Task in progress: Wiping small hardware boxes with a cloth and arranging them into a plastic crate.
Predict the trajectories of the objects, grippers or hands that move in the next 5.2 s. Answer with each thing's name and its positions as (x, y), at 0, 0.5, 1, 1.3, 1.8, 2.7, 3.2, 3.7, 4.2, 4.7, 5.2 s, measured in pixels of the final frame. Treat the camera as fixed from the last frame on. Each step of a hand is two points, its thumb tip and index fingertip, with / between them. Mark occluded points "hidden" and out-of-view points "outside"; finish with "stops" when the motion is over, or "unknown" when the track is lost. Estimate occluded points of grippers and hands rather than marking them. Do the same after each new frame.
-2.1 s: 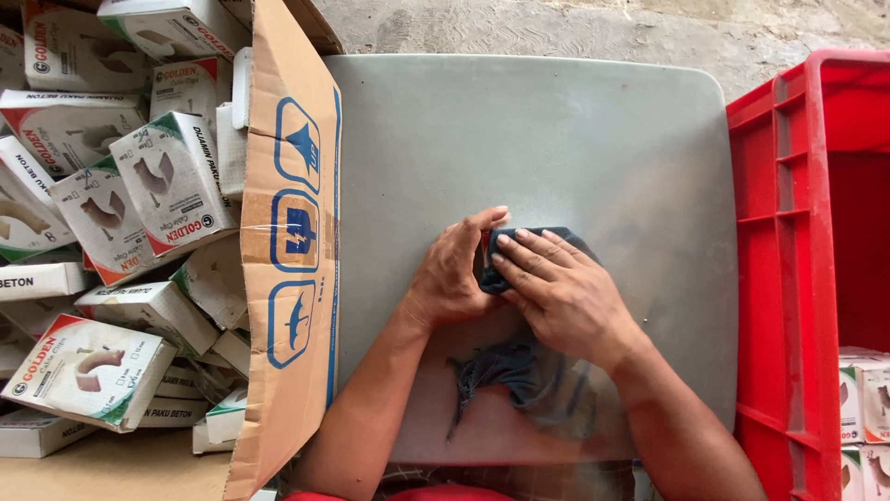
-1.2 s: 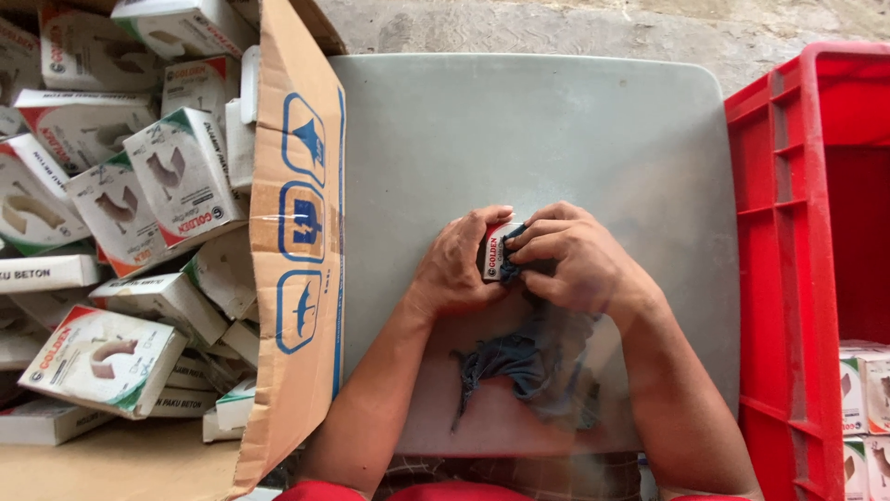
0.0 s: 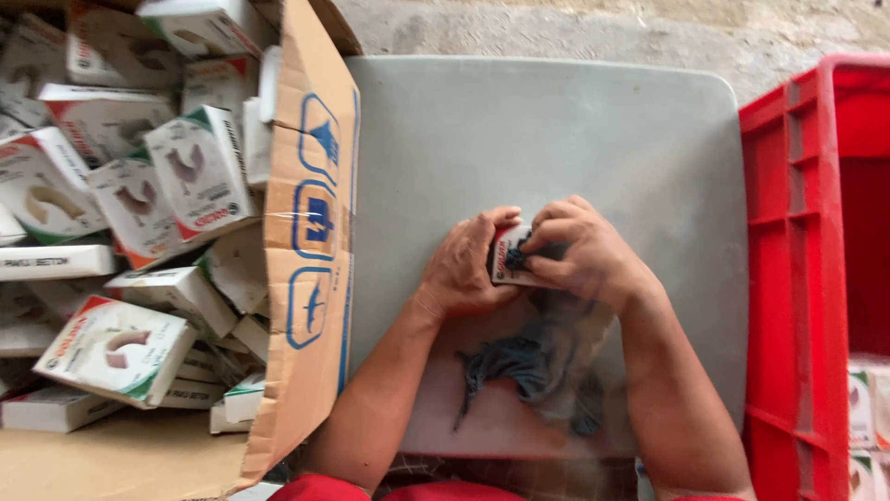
left hand: (520, 287)/(519, 212) (523, 282)/(517, 212) (524, 286)/(516, 212) (525, 284)/(515, 206) (527, 284)/(518, 211) (683, 474)/(683, 488) unknown
right hand: (527, 268)/(526, 254) (514, 263)/(505, 252) (528, 250)/(525, 237) (527, 273)/(515, 263) (527, 268)/(515, 258) (521, 253)/(512, 242) (519, 252)/(512, 241) (518, 254)/(512, 244) (521, 254)/(515, 241) (539, 274)/(525, 261) (532, 272)/(519, 256)

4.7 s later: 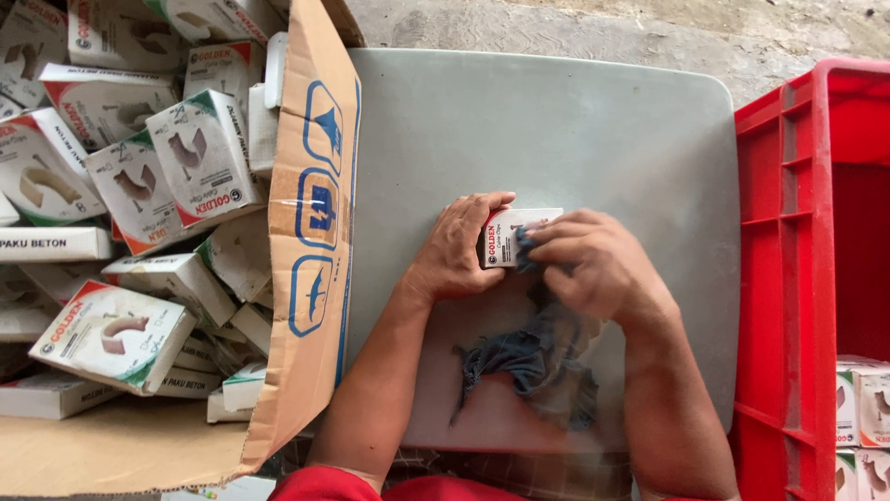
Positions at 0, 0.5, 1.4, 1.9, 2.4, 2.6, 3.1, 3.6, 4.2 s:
right hand: (540, 270)/(526, 256) (533, 268)/(521, 251) (520, 272)/(487, 244) (547, 243)/(537, 226) (552, 257)/(537, 250) (516, 256)/(497, 232) (567, 262)/(535, 249) (561, 278)/(525, 265) (557, 256)/(529, 233)

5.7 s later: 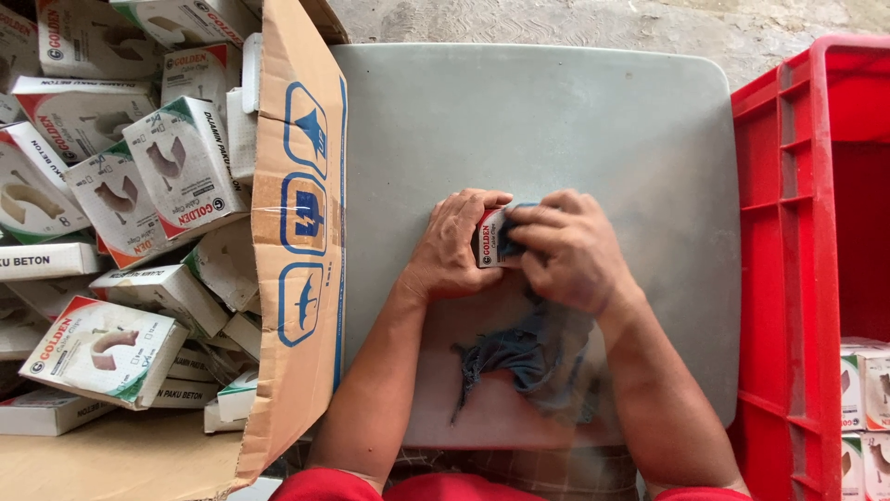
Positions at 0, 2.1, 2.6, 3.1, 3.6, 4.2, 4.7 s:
left hand: (503, 273)/(511, 199) outside/(855, 469) (512, 274)/(525, 220) (500, 273)/(503, 201) (494, 276)/(503, 204) (485, 271)/(496, 213) (482, 267)/(493, 205)
right hand: (524, 258)/(512, 241) (524, 229)/(504, 229) (515, 251)/(505, 239) (514, 264)/(492, 238) (511, 280)/(487, 264) (542, 266)/(525, 258) (516, 282)/(488, 263)

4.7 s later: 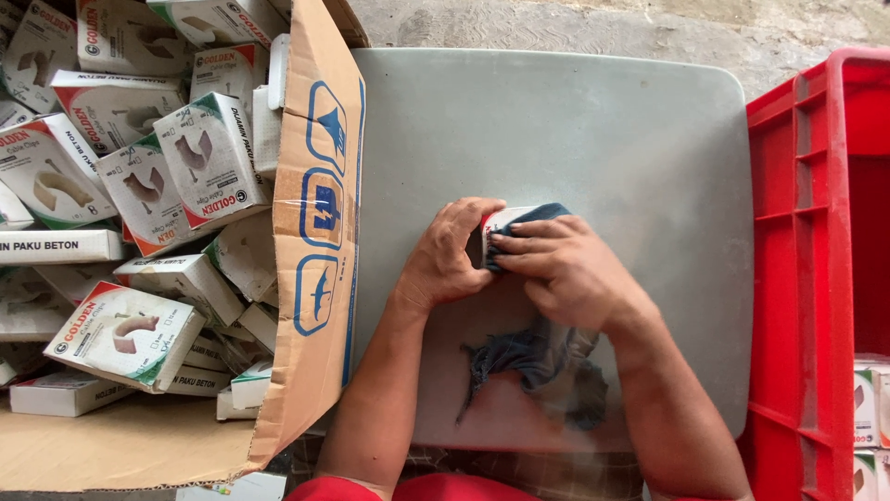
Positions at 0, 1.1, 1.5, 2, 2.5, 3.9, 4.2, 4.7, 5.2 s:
small white Golden cable clip box: (517, 237) (508, 224) (504, 224) (504, 217) (506, 218) (507, 230) (507, 234) (507, 240) (510, 243)
left hand: (493, 269)/(505, 208) (489, 236)/(497, 212) (485, 234)/(498, 209) (486, 224)/(498, 203) (491, 229)/(489, 197) (484, 266)/(509, 212) (491, 266)/(504, 200) (492, 271)/(503, 199) (495, 273)/(506, 202)
right hand: (526, 285)/(498, 265) (502, 253)/(511, 220) (489, 268)/(494, 236) (504, 258)/(503, 225) (496, 251)/(493, 218) (515, 276)/(506, 260) (532, 253)/(523, 243) (534, 242)/(521, 246) (543, 269)/(523, 257)

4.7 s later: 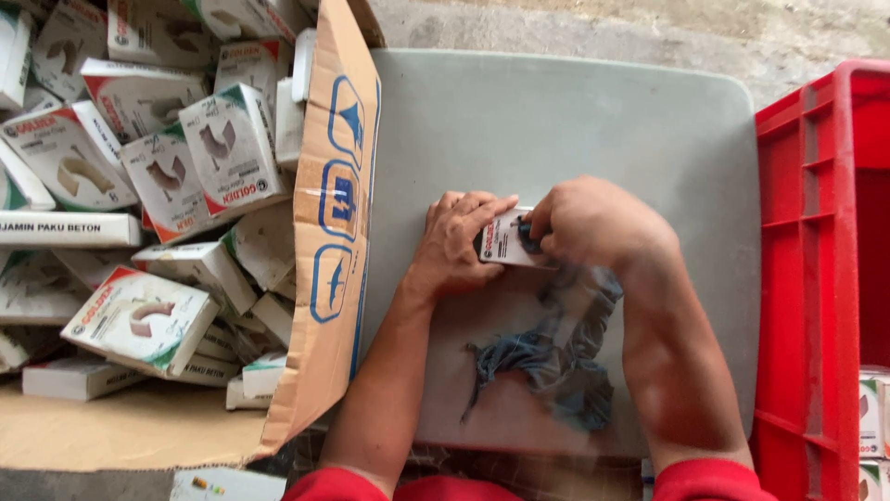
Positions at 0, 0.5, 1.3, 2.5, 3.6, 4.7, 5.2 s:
small white Golden cable clip box: (516, 238) (519, 241) (523, 234) (519, 234) (526, 229) (518, 230) (525, 219)
left hand: (501, 268)/(514, 198) (503, 271)/(517, 201) (499, 270)/(515, 202) (506, 271)/(515, 201) (496, 262)/(511, 200) (519, 243)/(519, 217) (512, 230)/(509, 202)
right hand: (543, 241)/(530, 244) (551, 267)/(532, 255) (545, 290)/(508, 267) (540, 272)/(517, 249) (498, 301)/(492, 255) (525, 251)/(507, 218) (548, 223)/(551, 196)

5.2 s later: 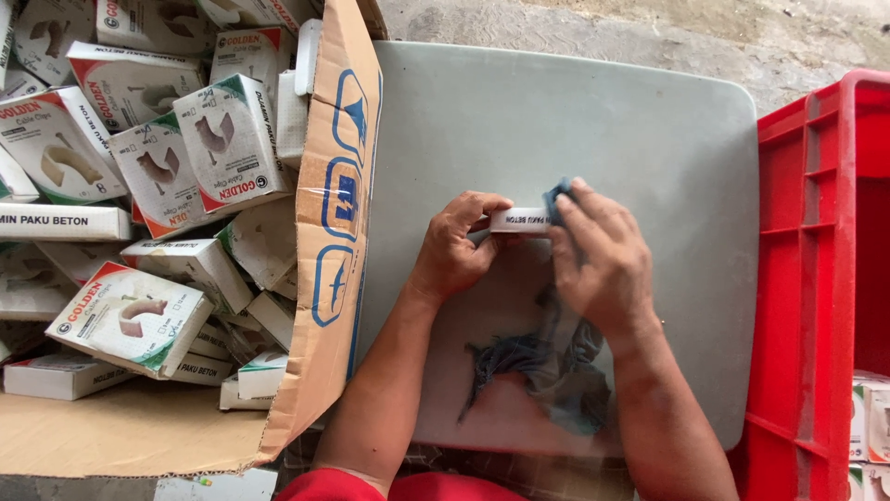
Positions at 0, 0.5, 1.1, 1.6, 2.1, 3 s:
small white Golden cable clip box: (528, 221) (520, 224) (518, 219) (527, 195) (517, 217) (531, 217)
left hand: (514, 232)/(513, 204) (533, 238)/(525, 210) (518, 233)/(515, 198) (500, 218)/(500, 185) (516, 229)/(503, 204) (513, 230)/(518, 204)
right hand: (553, 227)/(557, 200) (553, 239)/(551, 211) (539, 236)/(551, 204) (552, 220)/(566, 187) (536, 237)/(523, 213) (533, 235)/(549, 203)

